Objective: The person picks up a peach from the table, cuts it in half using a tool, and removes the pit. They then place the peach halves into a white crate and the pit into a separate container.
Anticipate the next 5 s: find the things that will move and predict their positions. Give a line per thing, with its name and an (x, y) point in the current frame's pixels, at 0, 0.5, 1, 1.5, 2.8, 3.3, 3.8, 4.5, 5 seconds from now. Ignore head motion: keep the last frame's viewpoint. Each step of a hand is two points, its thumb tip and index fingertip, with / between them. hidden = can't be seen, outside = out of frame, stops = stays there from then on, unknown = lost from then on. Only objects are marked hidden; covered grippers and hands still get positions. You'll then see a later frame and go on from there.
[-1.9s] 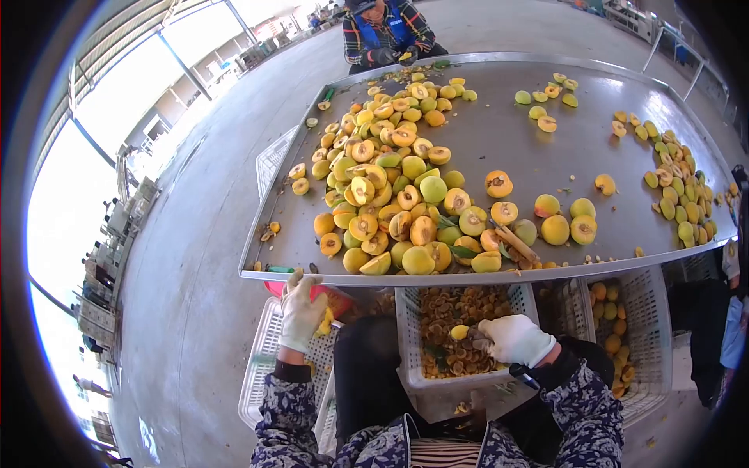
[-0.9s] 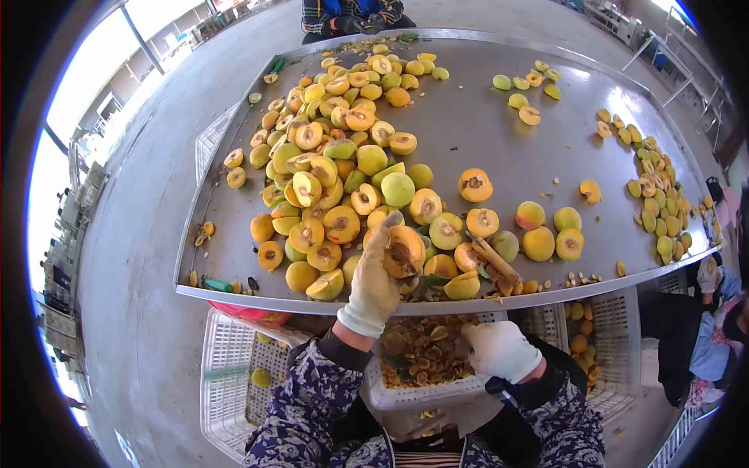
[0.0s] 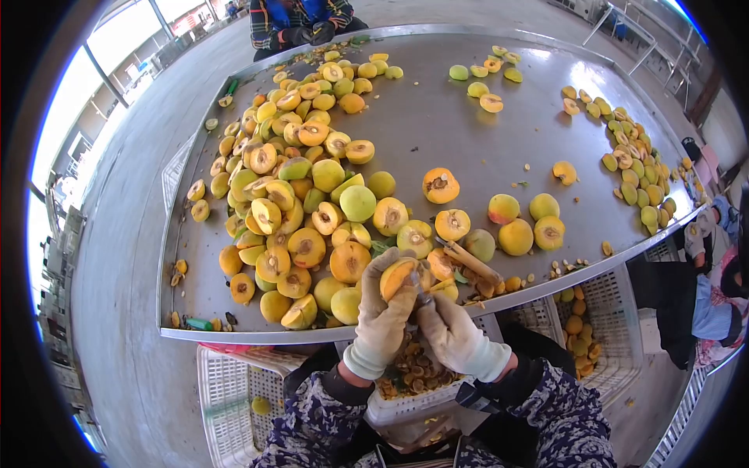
metal pitting tool: (421, 292) (416, 291) (419, 296) (417, 305) (430, 340) (435, 446) (429, 380) (469, 264) (416, 278)
orange peach half: (400, 280) (396, 278) (408, 284) (404, 288) (427, 281) (318, 324) (282, 361) (255, 388) (255, 388)
yellow split peach: (300, 312) (300, 312) (300, 312) (300, 312) (300, 312) (301, 309) (303, 305) (418, 299) (396, 264)
left hand: (408, 289)/(396, 254) (407, 294)/(394, 253) (415, 293)/(414, 254) (410, 301)/(408, 261) (423, 327)/(421, 277) (312, 394)/(295, 355) (311, 304)/(288, 307) (418, 301)/(428, 273) (382, 267)/(382, 233)
right hand: (425, 306)/(422, 310) (417, 311)/(421, 308) (424, 310)/(424, 326) (426, 322)/(425, 343) (435, 359)/(427, 373) (460, 459)/(456, 459) (431, 391)/(438, 373) (452, 285)/(449, 273) (416, 303)/(419, 298)

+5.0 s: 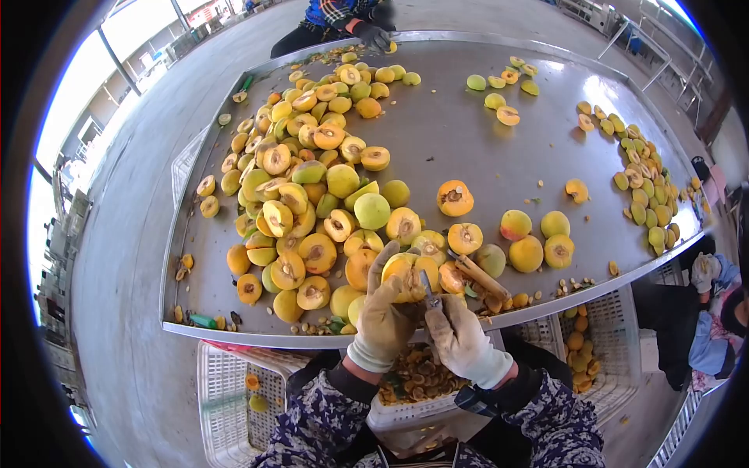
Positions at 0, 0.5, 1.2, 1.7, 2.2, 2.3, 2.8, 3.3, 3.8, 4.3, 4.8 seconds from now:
metal pitting tool: (428, 292) (431, 310) (437, 301) (440, 301) (432, 303) (434, 300) (442, 297) (441, 306) (436, 303) (439, 306) (431, 309)
yellow split peach: (408, 277) (414, 290) (427, 286) (423, 288) (419, 283) (423, 283) (424, 280) (425, 284) (415, 284) (432, 275) (420, 284)
left hand: (396, 281)/(397, 245) (408, 313)/(408, 265) (425, 311)/(413, 258) (421, 320)/(409, 262) (415, 306)/(420, 264) (418, 304)/(422, 260) (419, 291)/(423, 255) (415, 288)/(420, 253) (409, 284)/(407, 252) (421, 274)/(421, 253) (406, 284)/(399, 256)
right hand: (427, 317)/(429, 312) (427, 333)/(434, 325) (428, 327)/(439, 321) (431, 326)/(437, 316) (428, 327)/(440, 321) (431, 321)/(444, 315) (438, 323)/(444, 327) (437, 321)/(438, 336) (437, 326)/(450, 314) (432, 331)/(439, 316) (424, 335)/(429, 327)

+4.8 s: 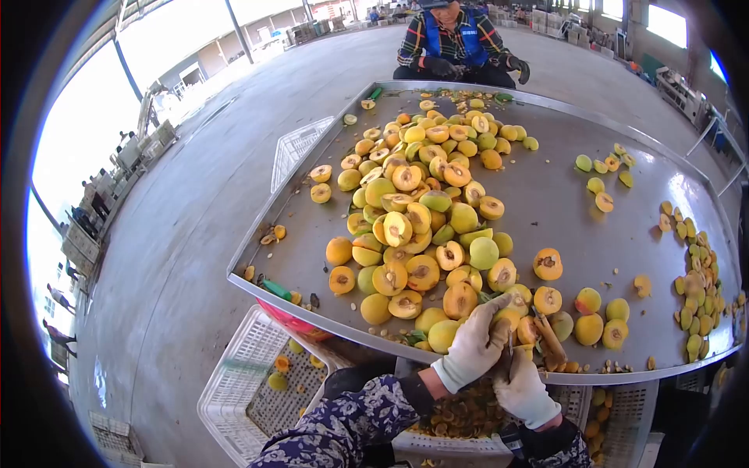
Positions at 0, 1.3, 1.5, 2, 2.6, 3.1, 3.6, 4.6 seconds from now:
metal pitting tool: (509, 349) (491, 358) (494, 357) (473, 401) (480, 396) (496, 399) (499, 348) (498, 346)
yellow split peach: (511, 324) (524, 330) (525, 335) hidden hidden hidden hidden hidden
yellow-orange peach half: (405, 304) (405, 304) (405, 304) (405, 304) (402, 316) (460, 312) (505, 331) (508, 331)
left hand: (506, 320)/(506, 297) (514, 319)/(521, 300) (516, 314)/(524, 304) (290, 352)/(291, 338) (415, 320)/(396, 294) (445, 296)/(456, 284) (496, 316)/(513, 302) (510, 330)/(522, 309)
right hand: (496, 369)/(501, 364) (513, 374)/(505, 383) (506, 380)/(495, 386) (481, 425)/(490, 416) (491, 422)/(500, 414) (501, 412)/(509, 402) (509, 365)/(517, 368) (518, 362)/(505, 378)

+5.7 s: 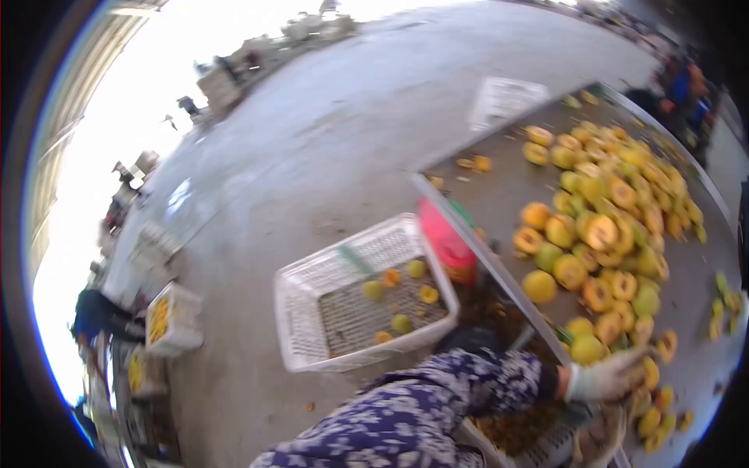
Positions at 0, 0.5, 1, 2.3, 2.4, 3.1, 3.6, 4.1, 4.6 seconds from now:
metal pitting tool: hidden (622, 414) (630, 453) stops
wooden-handled pitting tool: (634, 407) (634, 407) (639, 404) (622, 391) (614, 392) (631, 398) (627, 421) (630, 407) (636, 417)
yellow-orange peach half: (646, 373) (506, 283) hidden hidden hidden hidden hidden hidden hidden
yellow peach half: hidden hidden hidden (634, 378) (628, 381) (638, 384) (640, 400) (643, 383) (650, 397)
left hand: (633, 375)/(649, 359) (515, 285)/(518, 261) (654, 363)/(652, 348) (641, 363)/(645, 360) (643, 362)/(642, 366) (638, 379)/(652, 366) (633, 399)/(657, 381) (640, 383)/(658, 365) (650, 393)/(665, 375)
right hand: (605, 418)/(603, 408) (630, 447)/(636, 443) (632, 420)/(645, 411) (614, 402)/(616, 404) (605, 406)/(610, 406) (636, 406)/(609, 412) (633, 422)/(611, 430) (638, 411)/(612, 420) (645, 424)/(616, 432)

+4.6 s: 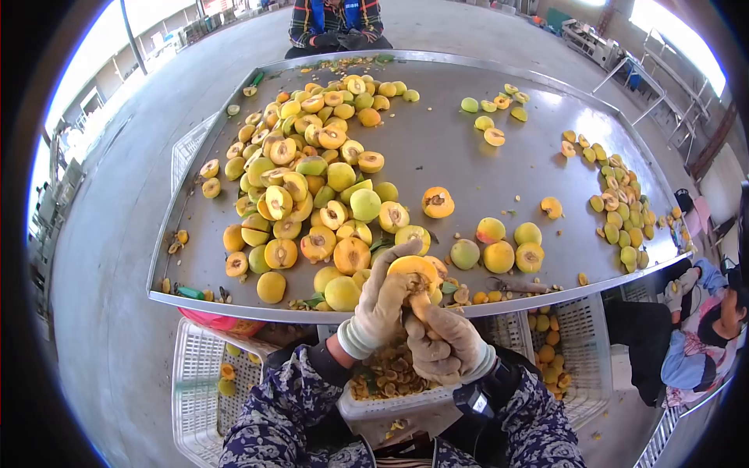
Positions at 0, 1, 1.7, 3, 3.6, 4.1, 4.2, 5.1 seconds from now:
wooden-handled pitting tool: (420, 304) (407, 383) (420, 372) (407, 297) (402, 300) (395, 319) (397, 311) (409, 365)
yellow peach half: (413, 276) (314, 386) hidden hidden hidden hidden hidden hidden
small orange peach half: hidden hidden hidden (396, 287) (390, 289) (391, 304) (392, 299) (236, 353)
left hand: (403, 276)/(411, 244) (297, 391)/(306, 358) (229, 359)/(204, 338) (374, 269)/(398, 263) (371, 270)/(394, 265) (389, 270)/(408, 282) (390, 263)/(411, 277) (239, 345)/(231, 324)
right hand: (436, 300)/(413, 334) (392, 401)/(398, 394) (422, 384)/(424, 371) (406, 312)/(401, 314) (403, 311)/(389, 317) (398, 321)/(393, 338) (402, 316)/(394, 342) (417, 379)/(421, 370)

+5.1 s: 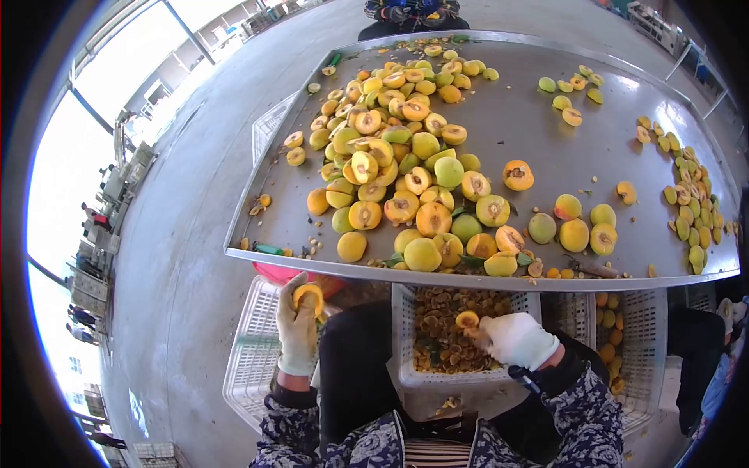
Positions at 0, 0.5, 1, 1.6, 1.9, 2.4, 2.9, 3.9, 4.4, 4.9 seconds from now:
wooden-handled pitting tool: (475, 331) (483, 335) (495, 260) (491, 256) (485, 264) (497, 251) (496, 254) (481, 340) (491, 296) (499, 252)
yellow-green peach half: (447, 248) (448, 252) (477, 244) (481, 237) (478, 246) (487, 234) (487, 237) hidden hidden hidden
large yellow-orange peach half: (352, 246) (352, 246) (352, 246) (352, 246) (352, 246) (352, 246) (352, 246) (352, 246) (424, 247) (485, 244)
left hand: (313, 291)/(307, 272) (444, 255)/(416, 233) (452, 213)/(480, 211) (465, 222)/(481, 211) (478, 225)/(493, 233) (483, 238)/(484, 210) (481, 238)/(484, 212) (315, 278)/(299, 256) (395, 221)/(427, 220) (462, 216)/(486, 210)
right hand: (480, 346)/(486, 338) (481, 346)/(483, 329) (504, 267)/(491, 277) (490, 270)/(489, 274) (483, 282)/(489, 280) (499, 260)/(489, 280) (497, 264)/(486, 281) (485, 349)/(491, 335) (494, 313)/(482, 302) (498, 266)/(504, 267)

